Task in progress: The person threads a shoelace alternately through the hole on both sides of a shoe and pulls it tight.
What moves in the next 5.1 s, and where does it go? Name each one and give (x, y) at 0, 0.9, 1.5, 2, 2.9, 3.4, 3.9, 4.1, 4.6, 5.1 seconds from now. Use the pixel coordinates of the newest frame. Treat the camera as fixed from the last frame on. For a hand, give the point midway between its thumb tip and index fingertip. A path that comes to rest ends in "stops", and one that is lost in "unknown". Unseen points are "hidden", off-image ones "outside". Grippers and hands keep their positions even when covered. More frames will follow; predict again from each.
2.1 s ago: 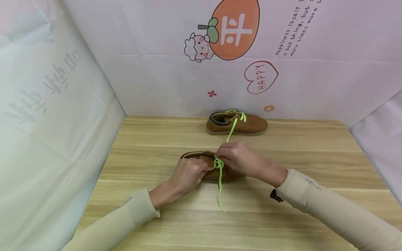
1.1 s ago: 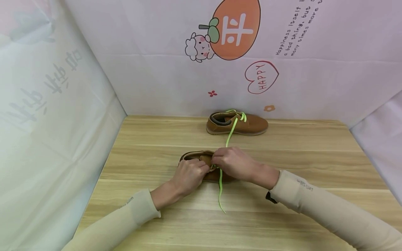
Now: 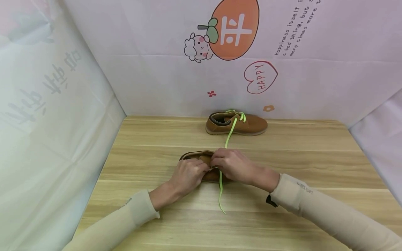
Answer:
neon green shoelace: (221, 178) (222, 181) (222, 184) (222, 185) (222, 184) (218, 162) (218, 167) (218, 168) (219, 175) (220, 175)
right hand: (218, 165) (218, 165) (216, 170) (214, 170) (216, 168) (219, 175) (223, 188) (226, 193) (235, 201) (250, 198)

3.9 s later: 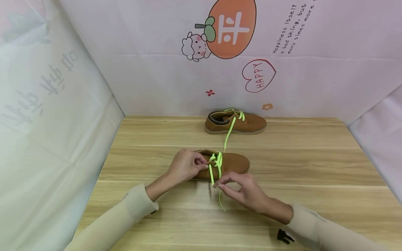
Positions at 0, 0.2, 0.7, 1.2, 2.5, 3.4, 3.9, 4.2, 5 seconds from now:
neon green shoelace: (217, 166) (217, 167) (218, 173) (219, 174) (215, 174) (216, 167) stops
left hand: (211, 167) (211, 167) (211, 167) (211, 166) (211, 166) (211, 166) (211, 167) (211, 163) (209, 151)
right hand: (222, 187) (225, 192) (234, 199) (249, 197) (226, 217) (212, 217) (222, 205) (222, 207) (225, 200)

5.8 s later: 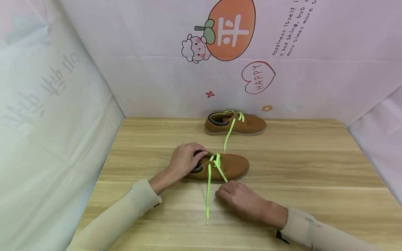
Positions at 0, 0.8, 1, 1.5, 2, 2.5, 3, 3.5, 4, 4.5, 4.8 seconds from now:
neon green shoelace: (216, 166) (211, 167) (211, 167) (210, 168) (210, 170) (210, 172) (210, 172) (210, 169) stops
right hand: (223, 196) (223, 163) (222, 159) (221, 157) (219, 157) (216, 156) (216, 153) (216, 152) (213, 154) stops

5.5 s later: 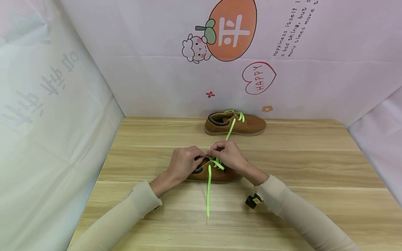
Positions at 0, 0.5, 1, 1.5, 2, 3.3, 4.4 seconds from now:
right hand: (213, 153) (214, 147) (222, 136) (233, 125) (243, 117) (246, 114) (226, 136)

